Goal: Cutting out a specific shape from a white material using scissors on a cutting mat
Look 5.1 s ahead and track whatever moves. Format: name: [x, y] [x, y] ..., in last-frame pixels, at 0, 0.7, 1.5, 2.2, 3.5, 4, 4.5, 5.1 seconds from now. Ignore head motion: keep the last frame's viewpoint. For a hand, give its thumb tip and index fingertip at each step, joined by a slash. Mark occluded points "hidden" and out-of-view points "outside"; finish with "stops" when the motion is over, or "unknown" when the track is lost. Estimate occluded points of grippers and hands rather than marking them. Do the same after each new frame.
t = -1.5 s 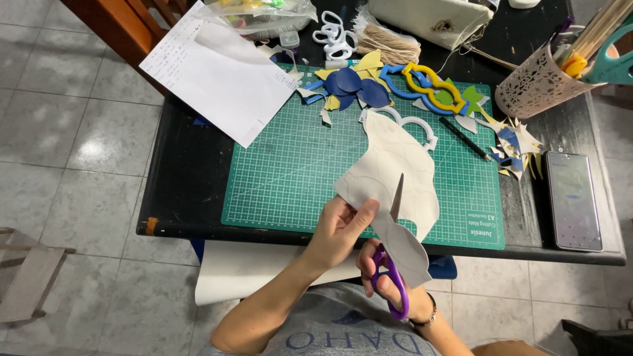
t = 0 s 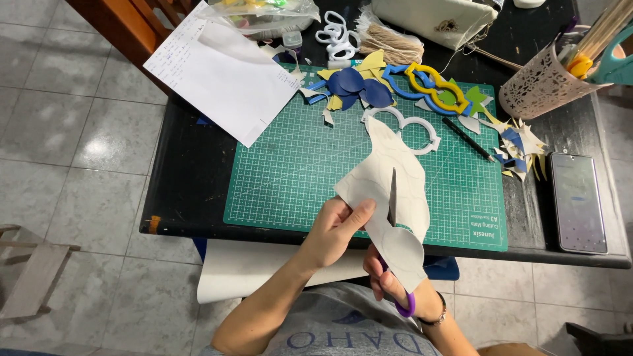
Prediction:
purple-handled scissors: [393, 245] [396, 244] [394, 248] [386, 272] [393, 251] stops
white sheet of craft material: [389, 194] [390, 204] [396, 213] [362, 194] [390, 211] [393, 215] [390, 218] [382, 225]
left hand: [372, 204]/[356, 227] [374, 210]/[354, 232] [370, 205]/[349, 230] [357, 187]/[333, 204] [378, 215]/[345, 224] [378, 210]/[383, 216] [375, 211]/[358, 227] [376, 218]/[353, 232]
right hand: [383, 277]/[376, 275] [384, 276]/[383, 278] [389, 283]/[386, 281] [399, 316]/[375, 305] [393, 287]/[385, 284] [392, 285]/[382, 279] [390, 286]/[387, 282] [395, 287]/[395, 282]

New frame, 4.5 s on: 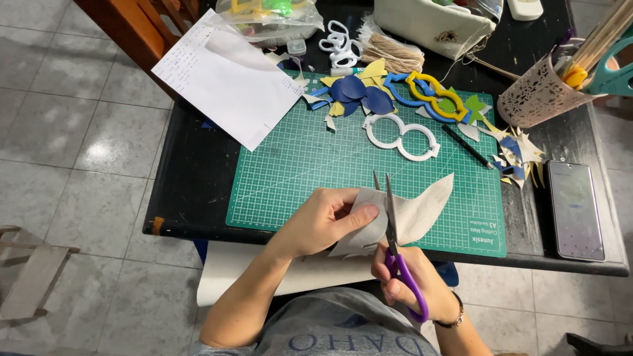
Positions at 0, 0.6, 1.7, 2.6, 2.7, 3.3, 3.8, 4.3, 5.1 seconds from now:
purple-handled scissors: [394, 248] [394, 247] [398, 248] [384, 242] [384, 242] [388, 238] [397, 242] [397, 242] [388, 232]
white sheet of craft material: [390, 219] [382, 226] [381, 232] [380, 229] [380, 228] [360, 216] [366, 224] [364, 218] [357, 167]
left hand: [375, 211]/[359, 228] [376, 218]/[353, 233] [379, 226]/[354, 239] [377, 210]/[360, 231] [377, 210]/[356, 229] [367, 197]/[364, 208] [375, 205]/[363, 216] [372, 201]/[361, 214] [373, 190]/[375, 196]
right hand: [390, 286]/[387, 283] [395, 287]/[395, 283] [400, 292]/[403, 283] [370, 268]/[360, 270] [367, 266]/[369, 274] [383, 275]/[385, 271] [391, 279]/[398, 277] [387, 276]/[398, 279] [368, 254]/[374, 263]

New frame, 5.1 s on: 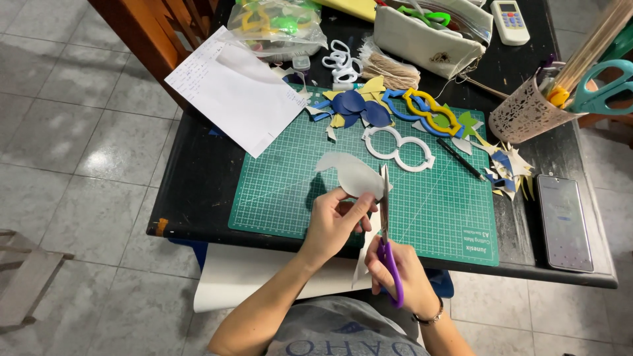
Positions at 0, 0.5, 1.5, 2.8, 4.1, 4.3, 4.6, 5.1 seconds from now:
white sheet of craft material: [356, 176] [365, 178] [369, 187] [361, 198] [352, 180] [353, 180] [356, 177] [358, 178]
left hand: [371, 198]/[373, 204] [372, 202]/[367, 214] [374, 211]/[365, 223] [367, 214]/[366, 224] [369, 218]/[354, 181] [368, 219]/[354, 176] [369, 218]/[351, 171] [368, 217]/[359, 182]
right hand: [366, 259]/[371, 269] [379, 275]/[382, 275] [376, 280]/[386, 281] [371, 278]/[367, 280] [378, 272]/[373, 273] stops

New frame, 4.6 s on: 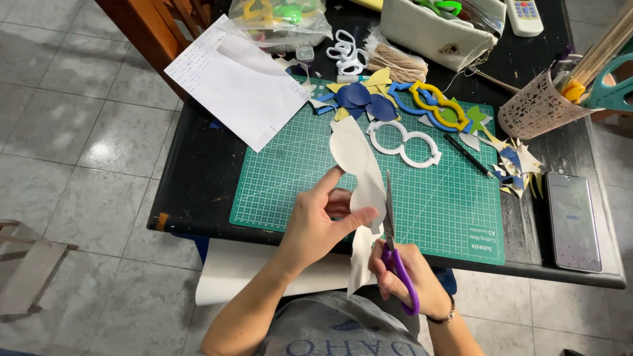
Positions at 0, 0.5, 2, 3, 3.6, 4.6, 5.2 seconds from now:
white sheet of craft material: [362, 174] [364, 175] [379, 189] [384, 198] [380, 201] [368, 203] [372, 209]
left hand: [375, 216]/[356, 167] [374, 215]/[365, 179] [373, 211]/[372, 163] [375, 224]/[384, 171] [374, 226]/[384, 172] [366, 206]/[367, 204] [369, 213]/[372, 212]
right hand: [381, 276]/[382, 279] [384, 278]/[382, 275] [387, 285]/[392, 280] [399, 287]/[397, 275] [395, 285]/[400, 278] [364, 271]/[366, 277] [367, 276]/[367, 278]

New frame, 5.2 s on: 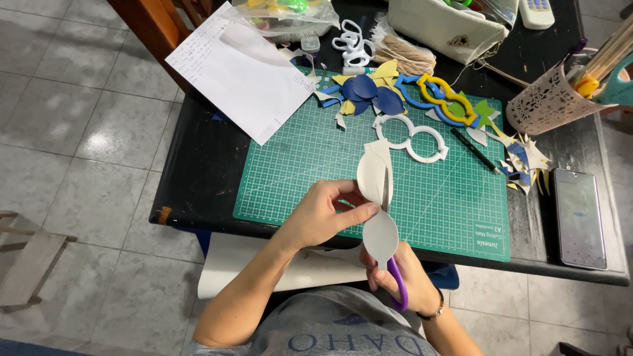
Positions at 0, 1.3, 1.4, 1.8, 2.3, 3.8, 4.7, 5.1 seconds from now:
purple-handled scissors: [387, 238] [390, 238] [389, 238] [391, 238] [393, 237] [401, 236] stops
white sheet of craft material: [379, 204] [395, 205] [395, 204] [397, 206] [395, 213] [385, 215] [379, 208] [377, 213]
left hand: [376, 208]/[379, 206] [385, 199]/[391, 191] [385, 201]/[391, 193] [384, 201]/[391, 196] [387, 204]/[391, 204] [379, 201]/[375, 215] [381, 196]/[371, 217] [381, 202]/[350, 223]
right hand: [374, 271]/[372, 273] [377, 269]/[370, 268] [379, 271]/[370, 266] [384, 270]/[372, 265] [390, 270]/[375, 262] [394, 271]/[391, 274] [392, 275]/[389, 277] [395, 272]/[387, 270]

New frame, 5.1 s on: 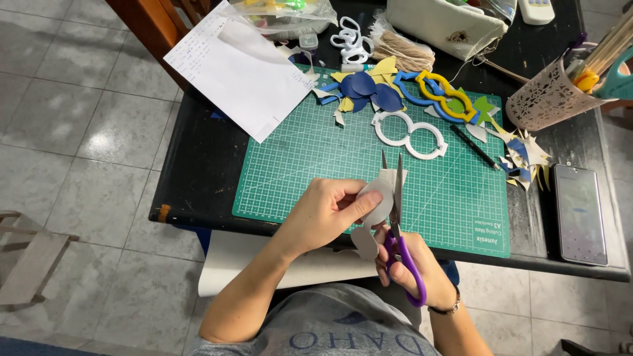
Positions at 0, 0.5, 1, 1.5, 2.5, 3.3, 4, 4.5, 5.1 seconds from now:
purple-handled scissors: [396, 231] [397, 234] [394, 229] [397, 229] [397, 227] [388, 212] [384, 203] stops
white sheet of craft material: [375, 208] [372, 209] [369, 211] [369, 218] [383, 219] [382, 207] [350, 191] [346, 187] [340, 167]
left hand: [379, 197]/[348, 218] [379, 197]/[378, 203] [377, 199]/[376, 209] [381, 207]/[371, 224] [388, 197]/[388, 205] [384, 182]/[385, 193] [362, 172]/[363, 173] [364, 173]/[363, 170] [353, 151]/[355, 144]
right hand: [393, 266]/[385, 265] [393, 271]/[393, 272] [394, 268]/[397, 262] [399, 273]/[401, 262] [391, 263]/[386, 263] [372, 234]/[370, 265] [373, 232]/[382, 238] [378, 229]/[392, 239] [367, 231]/[393, 231]

